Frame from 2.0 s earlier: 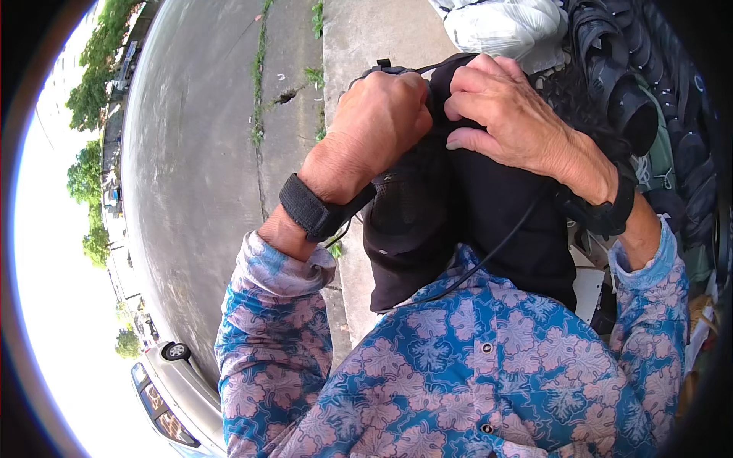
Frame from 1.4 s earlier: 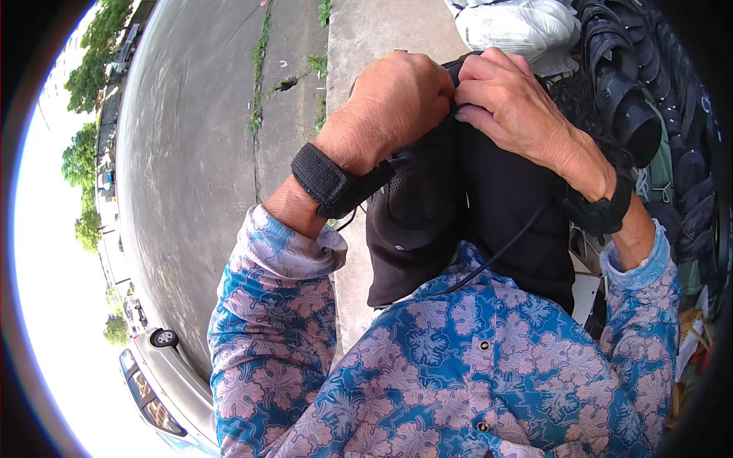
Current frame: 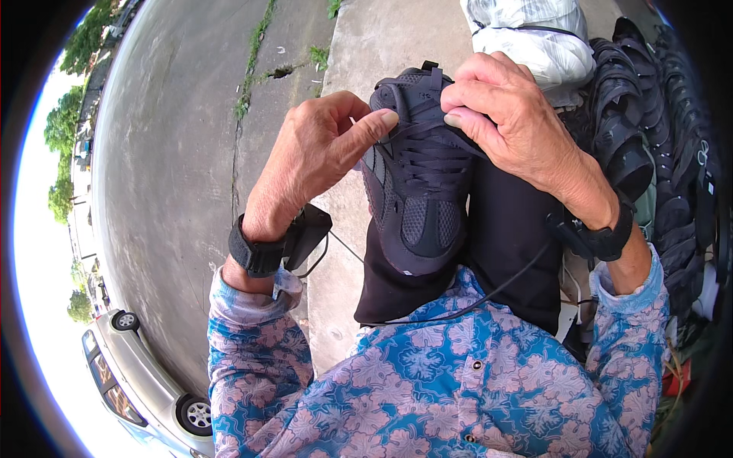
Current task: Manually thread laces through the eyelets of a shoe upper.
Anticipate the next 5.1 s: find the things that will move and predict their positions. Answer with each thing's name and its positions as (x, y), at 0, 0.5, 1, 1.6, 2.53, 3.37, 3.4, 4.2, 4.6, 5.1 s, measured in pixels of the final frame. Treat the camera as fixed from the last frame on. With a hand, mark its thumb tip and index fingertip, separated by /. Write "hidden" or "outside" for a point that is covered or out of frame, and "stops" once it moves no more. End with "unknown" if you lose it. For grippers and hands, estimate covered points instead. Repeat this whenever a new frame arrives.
dark grey laced shoe upper: (418, 174) (417, 178) (411, 190) (425, 179) (417, 166) stops
dark grey shoelace: (426, 143) (425, 145) (424, 156) (442, 131) (430, 128) (424, 133) stops
left hand: (396, 122)/(367, 127) (382, 133)/(371, 145) (413, 85)/(410, 57) (419, 86)/(425, 76) (317, 93)/(317, 94) (208, 117)/(246, 122) (207, 117)/(244, 118) (198, 117)/(223, 106) (206, 118)/(238, 108) (208, 118)/(243, 110)
right hand: (457, 116)/(456, 103) (438, 101)/(435, 92) (435, 109)/(425, 100) (548, 107)/(548, 100) (607, 133)/(598, 122) (521, 108)/(514, 103) (511, 109)/(508, 103) (487, 124)/(493, 127) stops

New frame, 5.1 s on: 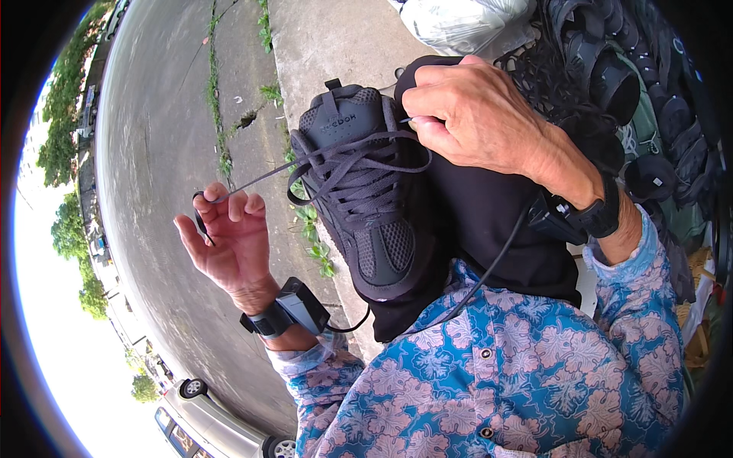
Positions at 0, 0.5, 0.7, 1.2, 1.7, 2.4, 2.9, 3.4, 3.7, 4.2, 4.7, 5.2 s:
dark grey laced shoe upper: (360, 191) (360, 191) (360, 191) (360, 191) (360, 191) (362, 198) (359, 198) (364, 193) (366, 193) (361, 202) (367, 206) (363, 209)
dark grey shoelace: (353, 159) (353, 160) (351, 161) (349, 161) (352, 159) (359, 159) (357, 160) (361, 157) (366, 157) (364, 160) (369, 170) (367, 176)
left hand: (174, 221)/(196, 205) (175, 219)/(196, 199) (179, 220)/(203, 202) (182, 216)/(205, 195) (180, 217)/(197, 198) (298, 160)/(307, 165) (292, 156)/(303, 158) (301, 158)/(307, 161) (311, 146)/(309, 150) (302, 150)/(318, 162) (313, 152)/(328, 163) (295, 149)/(309, 153)
right hand: (427, 116)/(437, 114) (426, 113)/(435, 114) (424, 116)/(435, 118) (421, 113)/(436, 117) (411, 111)/(424, 114) (422, 114)/(429, 110) (419, 113)/(427, 109) unknown

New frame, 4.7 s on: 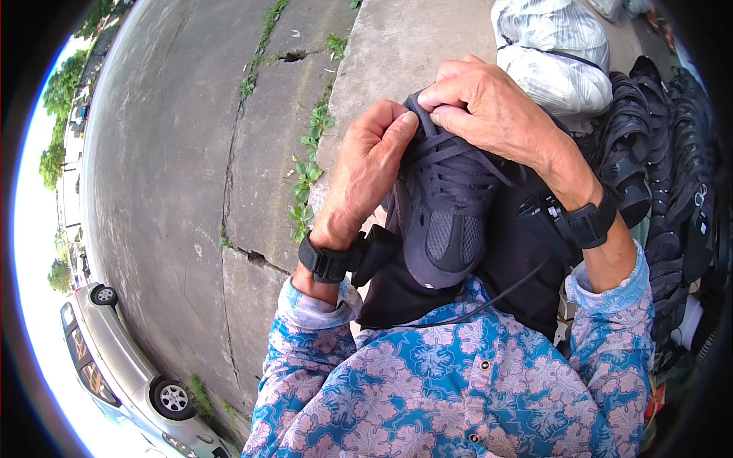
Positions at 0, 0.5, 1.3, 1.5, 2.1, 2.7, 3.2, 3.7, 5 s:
dark grey laced shoe upper: (447, 192) (451, 193) (461, 189) (466, 190) (465, 215) (452, 223) (452, 220) (448, 213) (449, 181)
dark grey shoelace: (452, 163) (454, 167) (465, 145) (468, 146) (497, 164) (491, 171) (489, 176) (486, 169) (450, 135)
left hand: (413, 117)/(415, 135) (416, 105)/(417, 117) (430, 91)/(425, 100) (441, 94)/(433, 88) (493, 127)/(498, 123) (492, 132)/(498, 131) (488, 125)/(493, 116) (490, 124)/(494, 127) (422, 33)/(426, 29)
right hand: (443, 107)/(440, 108) (447, 115)/(446, 108) (536, 128)/(546, 126) (520, 145)/(530, 141) (512, 135)/(516, 132) (512, 140)/(516, 135) (519, 165)/(523, 156) (514, 167)/(519, 158) (502, 158)/(512, 156)

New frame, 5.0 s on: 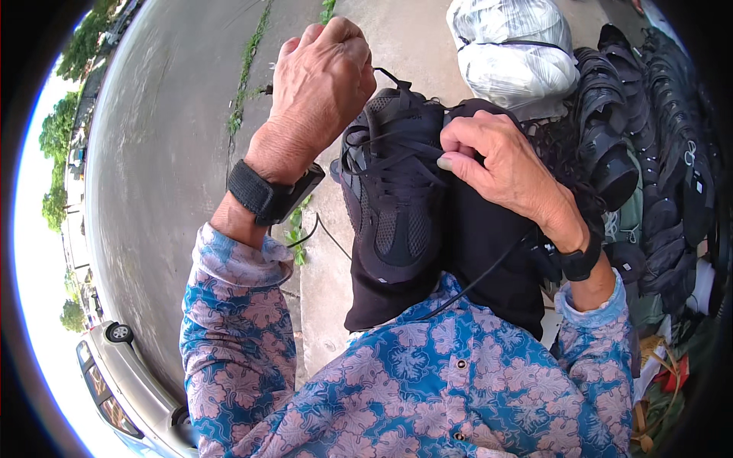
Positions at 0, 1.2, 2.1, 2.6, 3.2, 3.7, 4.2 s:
dark grey laced shoe upper: (393, 189) (395, 187) (389, 188) (393, 177) (530, 144) (528, 179) (447, 68)
dark grey shoelace: (395, 147) (402, 159) (402, 160) (396, 145) (531, 176) (518, 222) (398, 92)
dark grey laced shoe upper: hidden hidden hidden hidden (365, 141) (388, 131) (319, 83)
left hand: (357, 58)/(360, 53) (362, 133)/(343, 151) (381, 107)/(357, 110) (348, 96)/(341, 92) (344, 112)/(342, 110) (374, 142)/(374, 125) (294, 106)/(294, 122)
right hand: (449, 158)/(459, 154) (462, 173)/(470, 166) (477, 157)/(474, 138) (492, 149)/(490, 134) (610, 153)/(587, 119) (626, 191)/(581, 149) (471, 63)/(466, 14)

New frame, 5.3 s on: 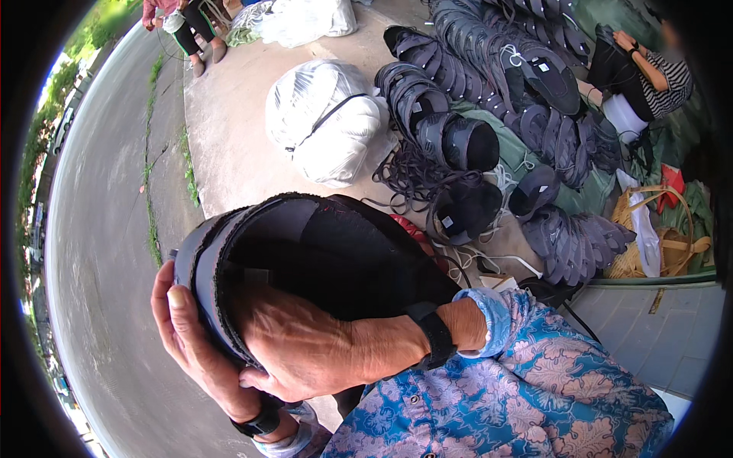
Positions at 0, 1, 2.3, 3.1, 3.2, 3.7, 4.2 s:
dark grey laced shoe upper: (292, 263) (516, 154) (475, 132) (480, 126) (483, 123) (478, 131) (478, 141)
dark grey laced shoe upper: (206, 269) (478, 152) (449, 128) (457, 116) (458, 115) (457, 120) (458, 124)
left hand: (169, 292)/(175, 263) (434, 166)/(413, 168) (423, 106)/(415, 99) (451, 123)/(431, 111) (451, 122)/(431, 111) (460, 133)/(436, 118) (460, 154)/(439, 148)
right hand: (245, 369)/(224, 309) (487, 174)/(488, 158) (441, 159)/(442, 143) (438, 146)/(446, 127) (441, 142)/(451, 121) (434, 156)/(439, 145) (499, 208)/(490, 204)

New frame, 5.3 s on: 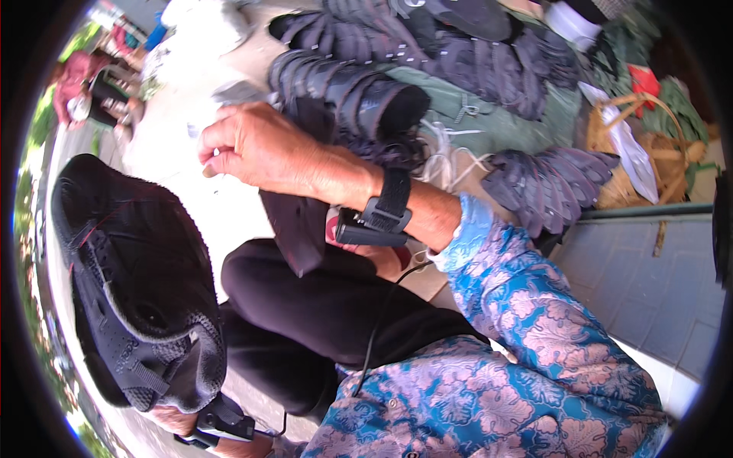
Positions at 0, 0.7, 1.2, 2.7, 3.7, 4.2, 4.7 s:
dark grey unlaced shoe upper: (140, 286) (217, 365) (234, 373) (112, 262) (246, 353) (265, 350) (269, 345)
dark grey unlaced shoe upper: (298, 212) (285, 218) (279, 221) stops
left hand: (147, 360)/(133, 332) (196, 405)/(200, 386) (205, 405)/(200, 393) (179, 279)/(202, 255) (200, 335)/(196, 323) (231, 322)/(210, 320) (232, 324)/(214, 317)
right hand: (207, 173)/(208, 159) (238, 370)/(243, 353) (228, 349)/(224, 337) (105, 246)/(119, 227) (241, 337)/(220, 316) (267, 326)/(239, 312) (264, 324)/(268, 323)

